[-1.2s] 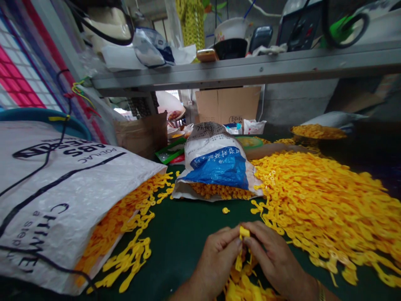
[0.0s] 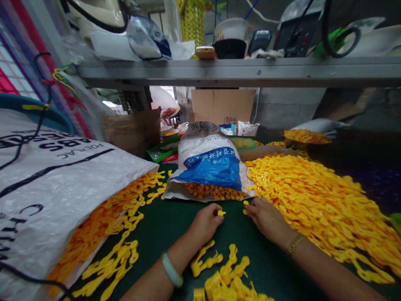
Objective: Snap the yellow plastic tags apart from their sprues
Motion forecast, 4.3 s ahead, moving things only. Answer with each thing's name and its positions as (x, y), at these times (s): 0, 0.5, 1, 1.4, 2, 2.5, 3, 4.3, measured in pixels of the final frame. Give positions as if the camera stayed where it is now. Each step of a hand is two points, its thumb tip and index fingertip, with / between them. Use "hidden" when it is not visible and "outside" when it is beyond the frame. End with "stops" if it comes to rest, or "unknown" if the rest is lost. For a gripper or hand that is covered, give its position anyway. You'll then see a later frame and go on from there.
small yellow plastic cylinder: (221, 213) (221, 218) (225, 221) (222, 217) (223, 217) (223, 218) (224, 221) (227, 221)
yellow plastic link tag: (247, 208) (236, 218) (237, 222) (234, 223) (242, 221) (236, 228) (233, 227) (232, 222)
left hand: (224, 218)/(224, 212) (226, 224)/(225, 213) (230, 226)/(229, 219) (229, 222)/(226, 215) (228, 223)/(227, 211) (228, 223)/(227, 218) (230, 225)/(229, 220) (230, 226)/(231, 221)
right hand: (251, 213)/(247, 216) (242, 221)/(238, 224) (238, 218)/(238, 216) (236, 221)/(234, 213) (242, 216)/(240, 208) (234, 222)/(229, 216) (232, 226)/(225, 219) (234, 222)/(228, 223)

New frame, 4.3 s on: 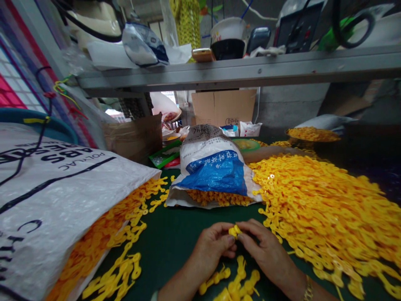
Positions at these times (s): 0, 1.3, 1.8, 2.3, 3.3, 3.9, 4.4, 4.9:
small yellow plastic cylinder: (232, 232) (234, 230) (237, 238) (230, 241) (234, 243) (238, 231) (234, 238) (234, 240)
yellow plastic link tag: (238, 232) (238, 234) (247, 256) (239, 259) (239, 250) (246, 250) (239, 246) (238, 244)
yellow plastic link tag: hidden hidden hidden hidden (219, 235) (223, 247) (230, 259) (230, 260)
left hand: (237, 237)/(237, 230) (235, 230)/(236, 226) (210, 239)/(213, 232) unknown
right hand: (240, 232)/(234, 233) (238, 238)/(228, 231) (242, 243)/(235, 243) (231, 244)/(227, 241) (239, 252)/(229, 238) (241, 236)/(235, 223) (239, 246)/(232, 238) (239, 246)/(229, 240)

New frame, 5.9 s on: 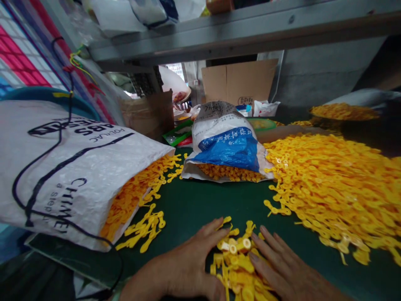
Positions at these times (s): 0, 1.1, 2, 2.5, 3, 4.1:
bunch of assembled yellow links: (239, 264) (207, 253) hidden hidden hidden hidden
yellow plastic link tag: hidden hidden hidden hidden (268, 203) (262, 223)
yellow plastic link assembly: hidden hidden hidden (169, 219) (161, 210) (181, 209)
left hand: (227, 299)/(229, 231) (203, 290)/(202, 219) outside (167, 235)/(172, 228) (155, 219)/(154, 210) (268, 239)/(259, 207)
right hand: (269, 291)/(249, 258) (206, 274)/(214, 214) unknown

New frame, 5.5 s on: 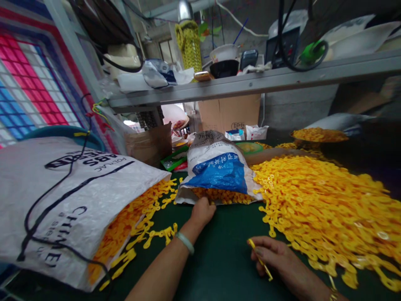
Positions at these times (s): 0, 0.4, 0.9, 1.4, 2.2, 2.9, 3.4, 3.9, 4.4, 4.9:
yellow plastic link tag: (260, 258) (252, 240) (247, 247) (249, 248) (246, 246) (244, 245) (252, 262) (245, 263) (237, 259) (231, 280)
small yellow plastic cylinder: hidden (235, 229) (234, 232) (235, 233) (236, 234) (239, 239) (243, 245) (235, 247) (230, 242) (223, 260)
yellow plastic link assembly: (170, 233) (170, 233) (170, 233) (170, 233) (170, 233) (170, 233) (170, 233) (178, 242) (219, 242) (203, 250)
left hand: (218, 202)/(215, 199) (233, 228)/(236, 224) (235, 234)/(238, 229) (234, 233)/(238, 229) (236, 237)/(237, 231) (240, 243)/(244, 237) (203, 235)/(207, 227) (182, 239)/(181, 238) (224, 242)/(219, 231) (206, 245)/(203, 232)
right hand: (254, 245)/(248, 245) (249, 228)/(243, 223) (243, 236)/(237, 230) (246, 238)/(239, 229) (244, 240)/(235, 231) (247, 254)/(236, 236) (243, 244)/(238, 238) (236, 248)/(232, 246) (233, 242)/(226, 235) (224, 259)/(219, 260)

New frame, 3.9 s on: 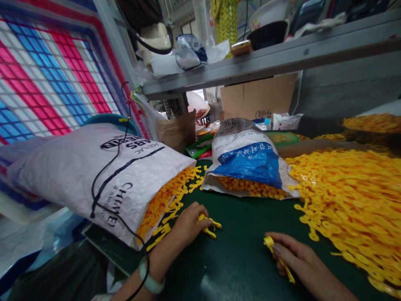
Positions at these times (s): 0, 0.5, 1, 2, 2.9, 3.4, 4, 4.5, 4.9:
yellow plastic link tag: (281, 260) (275, 254) (269, 275) (275, 280) outside outside outside outside outside
small yellow plastic cylinder: (268, 242) (266, 236) (258, 252) (264, 259) hidden hidden outside (252, 299) (255, 286)
yellow plastic link assembly: (209, 225) (255, 234) (238, 238) outside (223, 276) (225, 271) (229, 264) (236, 275) (199, 285)
left hand: (212, 223)/(210, 221) (259, 235)/(251, 222) (240, 234)/(235, 221) (171, 285)/(170, 272) (231, 262)/(226, 252) (225, 253)/(230, 247) (223, 248)/(228, 236) (233, 247)/(239, 238) (200, 256)/(213, 246)
right hand: (271, 242)/(264, 239) (270, 237)/(260, 227) (261, 251)/(253, 251) (266, 261)/(261, 254) outside outside outside/(244, 297) outside/(247, 287) outside/(249, 281)

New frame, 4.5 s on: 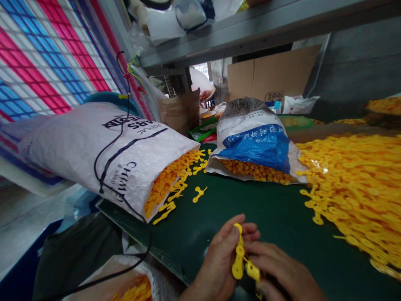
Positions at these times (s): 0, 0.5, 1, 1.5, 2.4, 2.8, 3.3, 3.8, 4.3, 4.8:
yellow plastic link tag: (258, 283) (263, 278) (264, 270) (264, 263) (283, 232) (284, 235) (272, 243) (277, 237) (269, 243) (270, 240)
small yellow plastic cylinder: (253, 271) (255, 260) (255, 253) (254, 246) (279, 216) (280, 223) (268, 238) (271, 219) (265, 226) (266, 225)
yellow plastic link assembly: (239, 250) (204, 254) hidden hidden hidden hidden hidden hidden hidden hidden
yellow plastic link tag: (199, 194) (199, 194) (199, 194) (210, 195) (264, 229) (264, 235) (252, 221) (255, 237) (255, 231) (255, 235)
left hand: (236, 225)/(242, 217) (203, 231)/(216, 223) unknown

